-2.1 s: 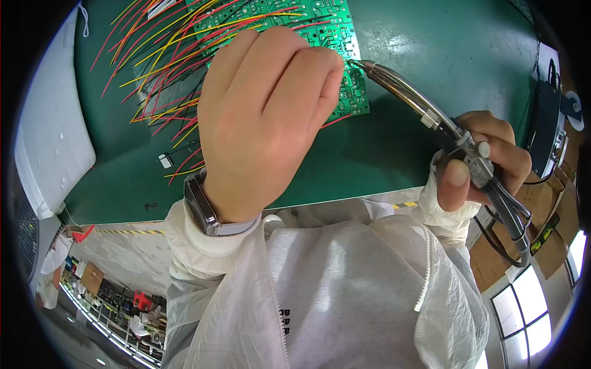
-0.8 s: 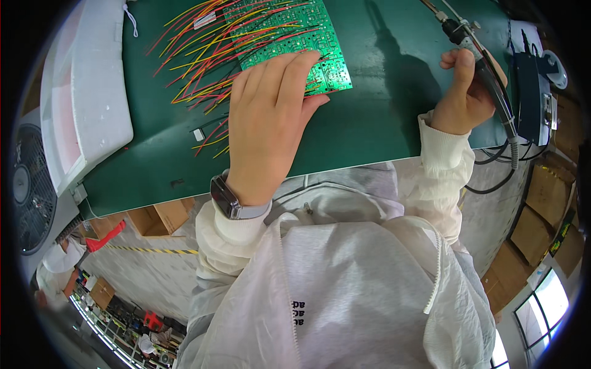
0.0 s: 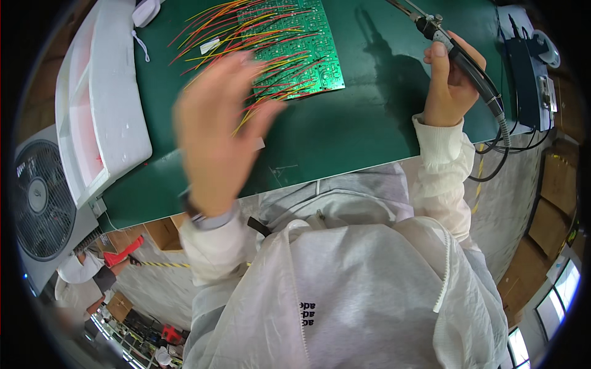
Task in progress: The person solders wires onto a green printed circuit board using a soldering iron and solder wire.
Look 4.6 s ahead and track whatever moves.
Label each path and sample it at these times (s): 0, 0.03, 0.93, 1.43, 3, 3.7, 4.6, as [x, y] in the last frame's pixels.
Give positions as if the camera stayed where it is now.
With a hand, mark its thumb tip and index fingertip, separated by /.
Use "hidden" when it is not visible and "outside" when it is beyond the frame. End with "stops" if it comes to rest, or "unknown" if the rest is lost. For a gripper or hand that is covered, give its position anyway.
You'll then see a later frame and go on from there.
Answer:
soldering iron with solder feeder: [440, 38] [440, 37] [436, 36] [436, 37] [434, 74] [424, 104] [428, 104]
left hand: [255, 96]/[243, 66] [226, 95]/[207, 69] [76, 163]/[77, 158] [63, 168]/[64, 169] [319, 94]/[321, 84] [319, 92]/[319, 84] [321, 92]/[326, 84]
right hand: [437, 44]/[451, 35] [438, 45]/[451, 37] [436, 46]/[450, 35] [435, 46]/[448, 35] [442, 90]/[453, 67] [439, 119]/[443, 83] [439, 121]/[443, 85]

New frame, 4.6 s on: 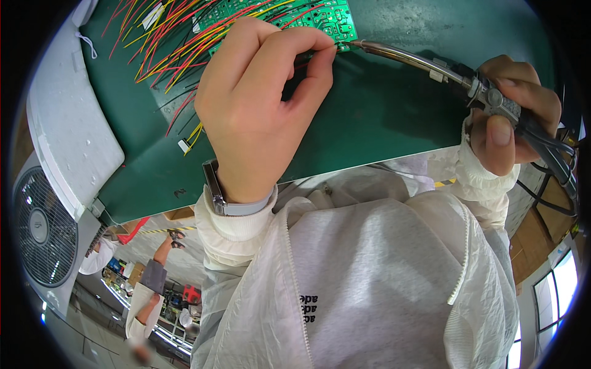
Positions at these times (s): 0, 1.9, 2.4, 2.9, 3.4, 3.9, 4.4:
soldering iron with solder feeder: [484, 95] [492, 94] [486, 93] [487, 93] [482, 90] [521, 64] [521, 36]
green circuit board with wires: [272, 9] [272, 9] [272, 9] [272, 9] [272, 9] [272, 9] outside
left hand: [318, 53]/[323, 43] [303, 52]/[318, 42] [302, 52]/[317, 43] [302, 52]/[316, 44] [297, 51]/[313, 44] [303, 53]/[315, 42] unknown
right hand: [496, 127]/[510, 75] [499, 130]/[515, 74] [497, 126]/[513, 69] [497, 129]/[511, 70] [500, 127]/[512, 69] [535, 100]/[542, 65] [526, 47]/[537, 44]

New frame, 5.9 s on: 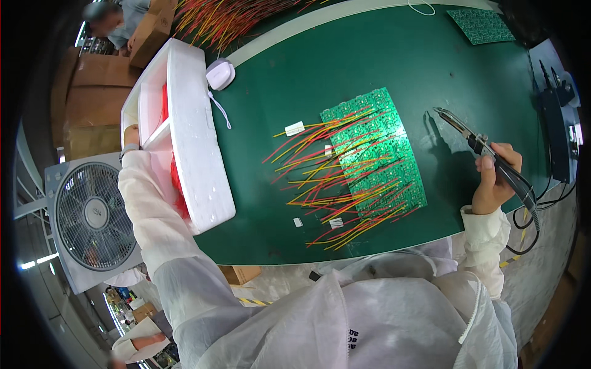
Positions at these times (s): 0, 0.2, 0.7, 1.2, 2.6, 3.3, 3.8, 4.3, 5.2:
soldering iron with solder feeder: [482, 148] [482, 148] [488, 148] [483, 146] [465, 113] [462, 122] [460, 122] [460, 124] [454, 126]
bunch of yellow wires: hidden hidden [138, 114] [104, 86] [371, 104] [365, 104] hidden hidden [370, 105]
left hand: [137, 126]/[135, 125] [137, 125]/[134, 124] [134, 122]/[129, 120] [114, 91]/[110, 79] [378, 108]/[374, 103] [373, 107]/[371, 102] unknown
right hand: [484, 154]/[494, 145] [484, 154]/[493, 145] [486, 153]/[495, 145] [482, 150]/[490, 143] [463, 115]/[473, 106] [467, 129]/[470, 113] [465, 128]/[468, 113] [465, 129]/[469, 116] [456, 132]/[463, 115]

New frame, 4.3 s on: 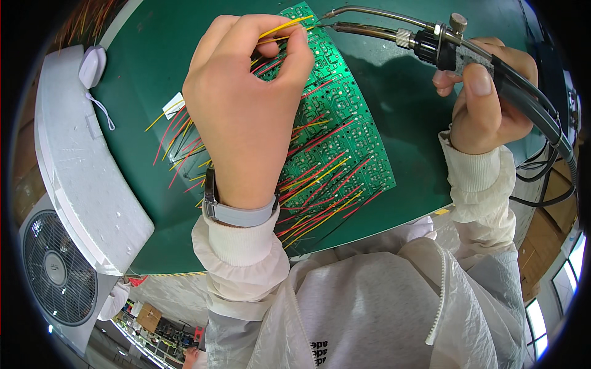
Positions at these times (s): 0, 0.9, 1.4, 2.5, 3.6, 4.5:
soldering iron with solder feeder: [464, 58] [457, 60] [456, 60] [489, 69] [480, 103] [474, 98]
bunch of yellow wires: hidden [284, 32] [284, 31] [215, 11] [299, 71] [313, 70]
right hand: [478, 70]/[477, 47] [465, 73]/[471, 44] [463, 72]/[468, 43] [501, 87]/[498, 58] [492, 121]/[486, 84] [488, 116]/[482, 79]

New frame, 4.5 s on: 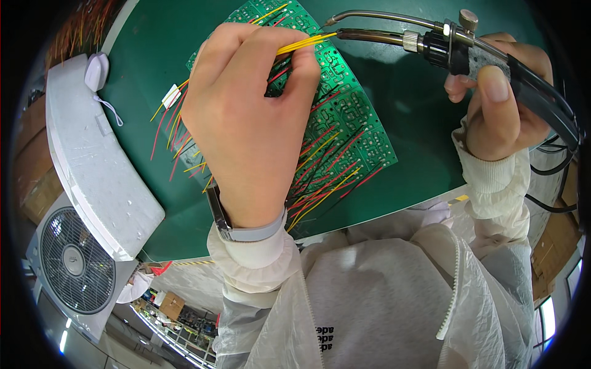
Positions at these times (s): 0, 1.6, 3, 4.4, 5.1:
soldering iron with solder feeder: [476, 58] [471, 57] [490, 55] [498, 89] [494, 110]
bunch of yellow wires: [294, 46] [276, 45] [288, 48] [315, 82] [309, 80]
left hand: [301, 46]/[294, 36] [297, 47]/[288, 41] [295, 46]/[293, 39] [317, 90]/[313, 86] [325, 83]/[319, 79]
right hand: [495, 77]/[483, 37] [491, 78]/[478, 36] [508, 83]/[487, 45] [513, 114]/[507, 71] [510, 133]/[505, 80]

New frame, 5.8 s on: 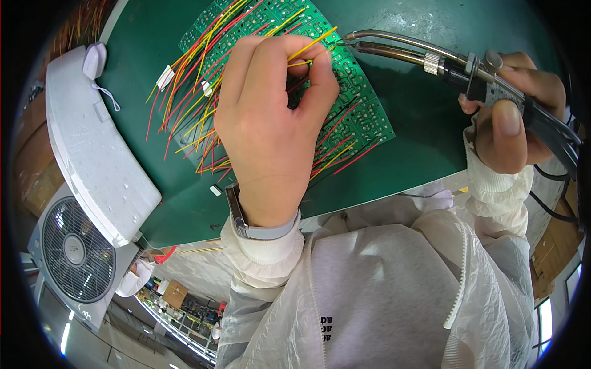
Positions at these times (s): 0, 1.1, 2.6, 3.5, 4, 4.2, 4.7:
soldering iron with solder feeder: [491, 87] [492, 97] [513, 117] [510, 127] stops
bunch of yellow wires: [300, 53] [304, 51] [331, 105] [316, 109] [302, 119] [290, 131] [322, 109]
left hand: [320, 58]/[311, 51] [322, 58]/[314, 54] [340, 108]/[340, 99] [343, 98]/[333, 93] [329, 91]/[315, 87] [317, 96]/[301, 89] [333, 103]/[330, 97]
right hand: [504, 119]/[505, 59] [504, 125]/[511, 71] [523, 134]/[525, 92] [521, 147]/[524, 99] [523, 158]/[525, 106] stops

